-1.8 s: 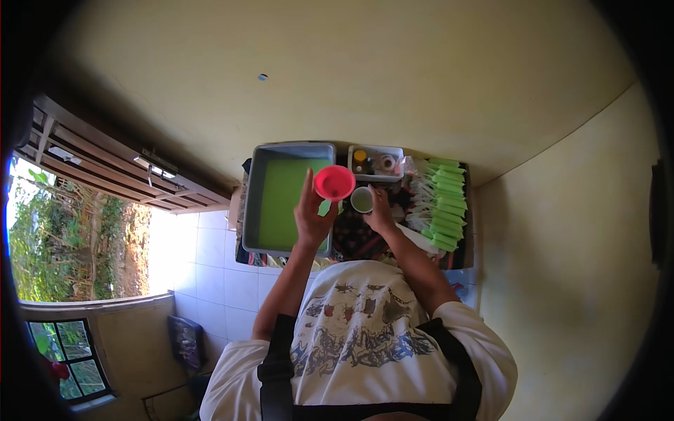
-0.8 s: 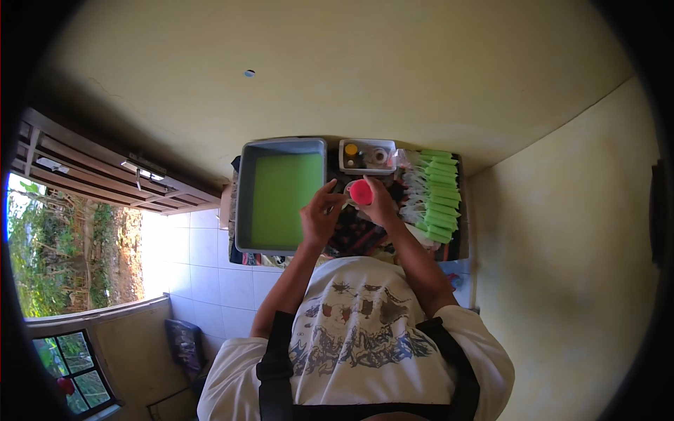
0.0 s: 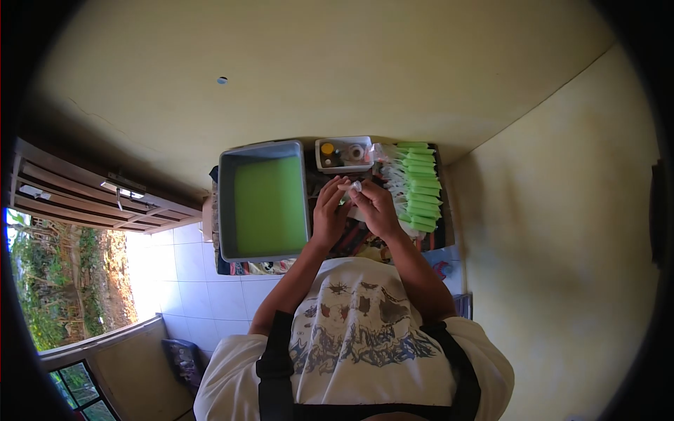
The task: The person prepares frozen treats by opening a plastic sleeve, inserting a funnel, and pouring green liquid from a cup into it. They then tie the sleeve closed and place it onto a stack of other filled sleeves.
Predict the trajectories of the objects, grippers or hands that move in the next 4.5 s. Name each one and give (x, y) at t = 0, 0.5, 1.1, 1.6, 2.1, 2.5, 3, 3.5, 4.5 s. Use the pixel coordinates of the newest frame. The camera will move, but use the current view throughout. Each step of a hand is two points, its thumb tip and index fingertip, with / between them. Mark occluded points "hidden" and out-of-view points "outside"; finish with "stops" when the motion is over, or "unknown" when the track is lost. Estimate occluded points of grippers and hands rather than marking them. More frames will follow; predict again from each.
clear plastic ice-pop sleeve: (352, 191) (378, 201) (375, 209) (382, 196) (403, 212) (401, 217) (398, 200) (387, 207) (371, 202)
left hand: (350, 202)/(349, 184) (371, 202)/(372, 195) (370, 214)/(374, 214) (369, 198)/(377, 200) (402, 208)/(397, 204) (399, 210)/(393, 207) (396, 204)/(390, 201) (385, 201)/(386, 189) (368, 196)/(370, 198)
right hand: (350, 193)/(344, 189) (381, 199)/(375, 201) (387, 202)/(380, 200) (407, 221)/(400, 220) (398, 191)/(397, 187) (399, 206)/(396, 197) (402, 203)/(407, 195) (389, 205)/(388, 198) (380, 201)/(378, 193)

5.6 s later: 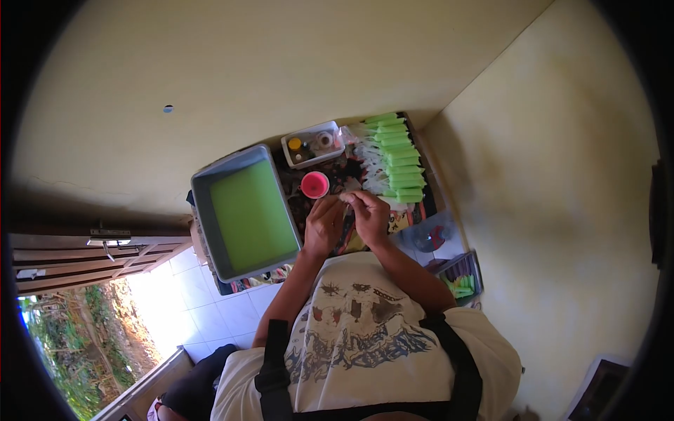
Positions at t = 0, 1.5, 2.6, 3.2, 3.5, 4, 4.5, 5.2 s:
clear plastic ice-pop sleeve: (343, 200) (399, 154) hidden hidden hidden hidden hidden hidden
clear plastic ice-pop sleeve: hidden hidden (332, 202) (335, 179) (350, 185) (353, 182) (342, 193) (316, 216)
left hand: (342, 207)/(343, 202) (369, 173)/(368, 168) (316, 210)/(319, 205) (337, 186)/(337, 182) (351, 202)/(350, 195) (348, 207)/(341, 194) (334, 187)/(329, 180) (317, 209)/(312, 204)
right hand: (349, 194)/(347, 191) (402, 149)/(400, 141) (343, 200)/(342, 190) (353, 216)/(351, 190) (356, 189)/(357, 169) (356, 169)/(362, 152) (350, 205)/(351, 192) (344, 190)/(343, 184)

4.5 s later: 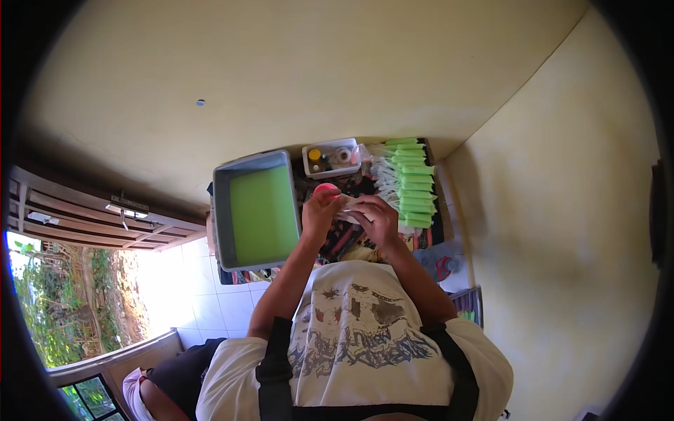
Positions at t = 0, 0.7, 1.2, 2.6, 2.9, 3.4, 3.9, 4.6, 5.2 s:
red plastic funnel: (326, 193) (326, 193) (324, 195) (306, 194) (301, 196) (281, 207) (218, 231) (201, 252) (225, 228)
translucent plastic cup: hidden hidden hidden hidden (317, 187) (317, 187) (320, 193) (273, 203) (257, 206)
clear plastic ice-pop sleeve: (347, 204) (318, 222) (294, 216) (302, 220) (300, 225) (278, 231) (237, 237) (205, 274) (232, 249)
left hand: (340, 198)/(337, 191) (320, 215)/(316, 210) (295, 217)/(292, 216) (313, 215)/(270, 199) (304, 215)/(289, 197) (288, 221)/(268, 206) (233, 239)/(203, 234) (213, 259)/(187, 253) (233, 239)/(209, 226)
right hand: (352, 217)/(353, 204) (350, 202)/(350, 197) (325, 208)/(326, 205) (308, 214)/(306, 206) (301, 220)/(302, 214) (303, 216)/(301, 195) (313, 204)/(324, 181) (269, 217)/(256, 212) (261, 221)/(258, 186)

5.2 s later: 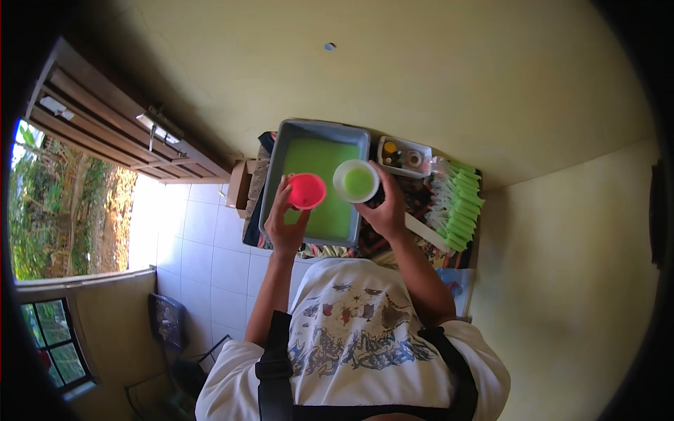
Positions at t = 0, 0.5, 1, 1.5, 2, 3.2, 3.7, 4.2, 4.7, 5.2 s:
red plastic funnel: (305, 191) (385, 183) (404, 181) (419, 181) (427, 183) (410, 194) stops
translucent plastic cup: (356, 181) (417, 171) (433, 169) (452, 166) (470, 163) (427, 211) hidden hidden hidden hidden
clear plastic ice-pop sleeve: (312, 217) (361, 201) (378, 197) (391, 199) (403, 200) (383, 212) (401, 211) (408, 214) (435, 201) (455, 209)
left hand: (308, 205)/(291, 183) (378, 197)/(376, 169) (396, 195)/(396, 164) (412, 195)/(411, 166) (418, 196)/(420, 168) (398, 209)/(395, 180) (402, 205)/(398, 186) (414, 203)/(411, 191) (430, 208)/(436, 197) (431, 211)/(437, 205)
right hand: (353, 199)/(371, 162) (423, 188)/(428, 154) (447, 185)/(444, 154) (459, 182)/(455, 158) (466, 185)/(457, 169) (410, 214)/(433, 172) (399, 206)/(414, 178) (407, 208)/(408, 196) (439, 201)/(435, 196) (467, 209)/(462, 205)

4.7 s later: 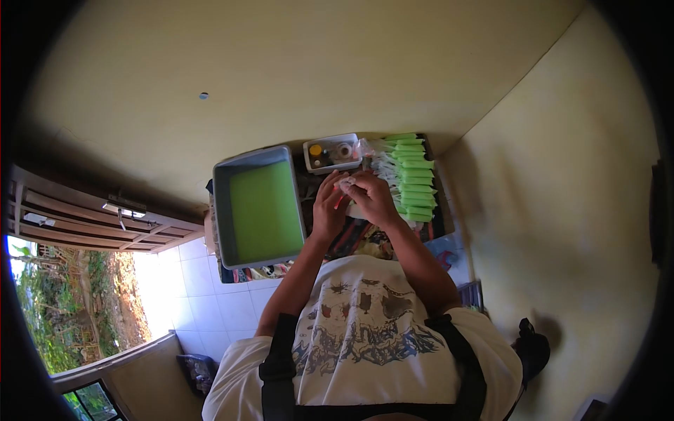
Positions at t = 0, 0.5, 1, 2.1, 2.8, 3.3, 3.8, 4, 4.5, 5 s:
clear plastic ice-pop sleeve: (347, 186) (370, 186) (358, 200) (373, 195) (373, 202) (371, 203) (362, 203) (358, 211) (352, 200) (351, 201)
left hand: (349, 195)/(349, 182) (355, 196)/(357, 188) (356, 194)/(368, 197) (370, 196)/(366, 199) (369, 188)/(366, 183) (373, 189)/(371, 180) (360, 201)/(360, 192) (354, 197)/(353, 192) (348, 195)/(353, 199) (350, 200)/(351, 193)
right hand: (346, 186)/(341, 182) (373, 182)/(367, 180) (362, 201)/(359, 197) (370, 199)/(368, 188) (372, 190)/(371, 182) (372, 190)/(367, 184) (362, 202)/(358, 205) (362, 196)/(357, 199) (359, 197)/(357, 191) (360, 192)/(354, 193)

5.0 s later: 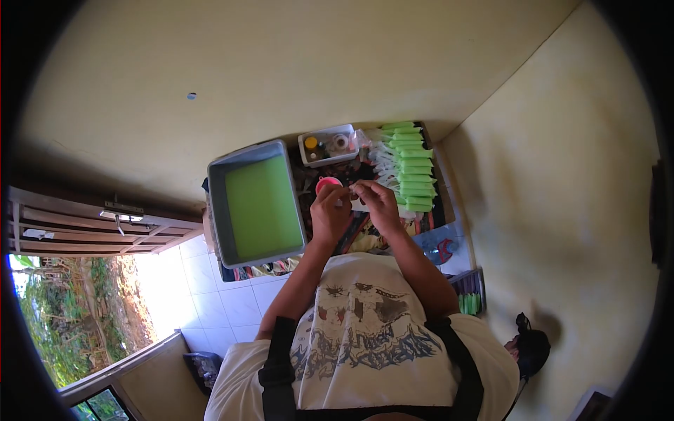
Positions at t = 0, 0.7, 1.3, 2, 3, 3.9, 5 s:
clear plastic ice-pop sleeve: (349, 196) (357, 204) (416, 178) (414, 171) hidden hidden hidden
clear plastic ice-pop sleeve: hidden hidden hidden hidden (339, 206) (341, 184) (304, 215)
left hand: (348, 195)/(348, 188) (348, 202)/(348, 199) (381, 183)/(378, 180) (380, 192)/(377, 189) (306, 216)/(308, 207) (335, 191)/(330, 178) (304, 210)/(297, 210)
right hand: (357, 187)/(352, 187) (359, 202)/(359, 188) (423, 179)/(422, 171) (420, 176)/(417, 168) (347, 211)/(349, 206) (343, 191)/(344, 189) (334, 205)/(333, 199)

